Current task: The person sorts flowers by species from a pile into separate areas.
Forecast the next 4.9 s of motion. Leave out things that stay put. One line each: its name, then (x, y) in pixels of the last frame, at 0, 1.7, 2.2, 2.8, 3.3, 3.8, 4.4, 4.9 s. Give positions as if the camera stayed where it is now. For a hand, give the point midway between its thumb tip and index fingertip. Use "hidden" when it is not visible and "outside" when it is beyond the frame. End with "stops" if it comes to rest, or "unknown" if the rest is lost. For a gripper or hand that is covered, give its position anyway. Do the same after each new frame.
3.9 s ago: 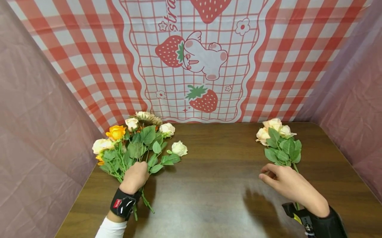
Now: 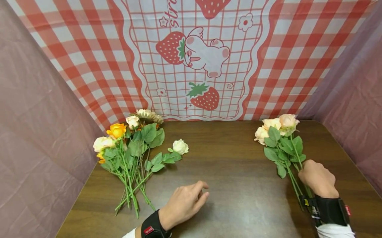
white rose: (161, 161) (161, 161) (161, 161) (161, 161) (161, 161) (161, 162) (159, 152) (158, 140)
left hand: (211, 190) (202, 181) (195, 177) (154, 166) (148, 176) (149, 176) (149, 169) (152, 160)

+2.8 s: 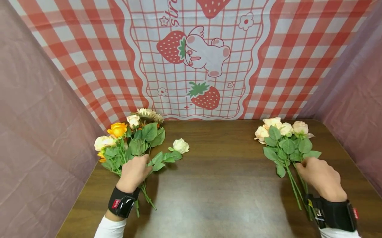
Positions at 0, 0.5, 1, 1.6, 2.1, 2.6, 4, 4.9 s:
white rose: (162, 160) (162, 160) (162, 160) (160, 151) (159, 139) (160, 131) (213, 159) (296, 138)
left hand: (154, 165) (148, 176) (149, 175) (150, 168) (152, 159) (158, 151) (212, 187) (205, 181)
right hand: (301, 169) (294, 164) (290, 164) (287, 165) (285, 165) (283, 162) (214, 188) (300, 160)

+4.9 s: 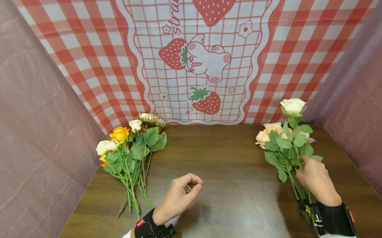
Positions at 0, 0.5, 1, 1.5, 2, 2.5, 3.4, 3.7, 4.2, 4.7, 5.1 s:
white rose: (296, 142) (295, 151) stops
small cream rosebud: (140, 145) (140, 145) (140, 145) (140, 145) (140, 145) (139, 146) (141, 140) (149, 135) (178, 141) (216, 159) (226, 156)
left hand: (206, 185) (204, 184) (202, 181) (180, 171) (146, 175) (149, 169) (152, 169) (161, 167) (190, 179) (214, 199) (218, 201)
right hand: (301, 164) (304, 179) unknown

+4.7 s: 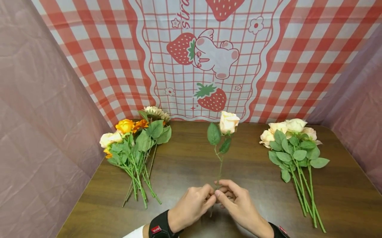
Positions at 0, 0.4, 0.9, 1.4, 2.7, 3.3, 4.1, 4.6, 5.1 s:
small cream rosebud: (221, 155) (232, 154) (289, 134) (295, 148) stops
cream sunflower: (150, 130) (150, 130) (150, 130) (150, 130) (150, 129) (154, 123) (180, 119) (226, 141) (225, 152)
left hand: (218, 195) (222, 198) (216, 191) (215, 186) (147, 162) (148, 159) (175, 158) (214, 193) (220, 199)
right hand: (219, 188) (230, 180) (286, 157) (301, 171) (274, 159) (271, 162) (261, 165) (226, 183) (222, 185)

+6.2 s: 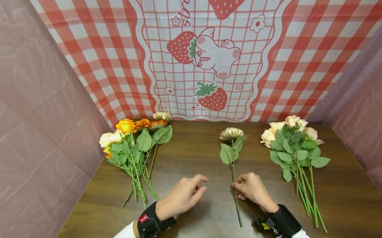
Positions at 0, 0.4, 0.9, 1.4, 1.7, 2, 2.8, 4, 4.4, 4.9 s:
orange sunflower: (153, 140) (153, 140) (153, 140) (153, 140) (153, 139) (155, 137) (164, 129) (216, 169) (216, 166) (224, 166)
left hand: (210, 183) (173, 161) (150, 163) (150, 163) (149, 163) (149, 160) (160, 149) (218, 200) (220, 198) (219, 201)
right hand: (236, 185) (238, 184) (239, 181) (239, 180) (239, 179) (239, 179) (239, 179) (216, 206) (218, 203) (228, 196)

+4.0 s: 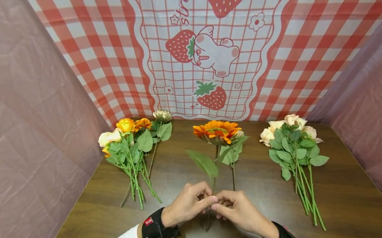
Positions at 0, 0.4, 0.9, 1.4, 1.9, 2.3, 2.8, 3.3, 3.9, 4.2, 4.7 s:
orange sunflower: (215, 169) (215, 165) (223, 165) (224, 168) stops
cream sunflower: (159, 137) (159, 137) (159, 137) (159, 137) (159, 137) (159, 137) (159, 137) (162, 135) (181, 125) (195, 128) (232, 151)
left hand: (217, 199) (219, 197) (218, 200) (211, 193) (182, 171) (156, 163) (154, 164) (158, 165) (177, 166) (195, 177) (218, 204)
right hand: (215, 205) (217, 202) (227, 195) (229, 193) (229, 192) (227, 191) (226, 191) (226, 190) (225, 188) (224, 184) (223, 187)

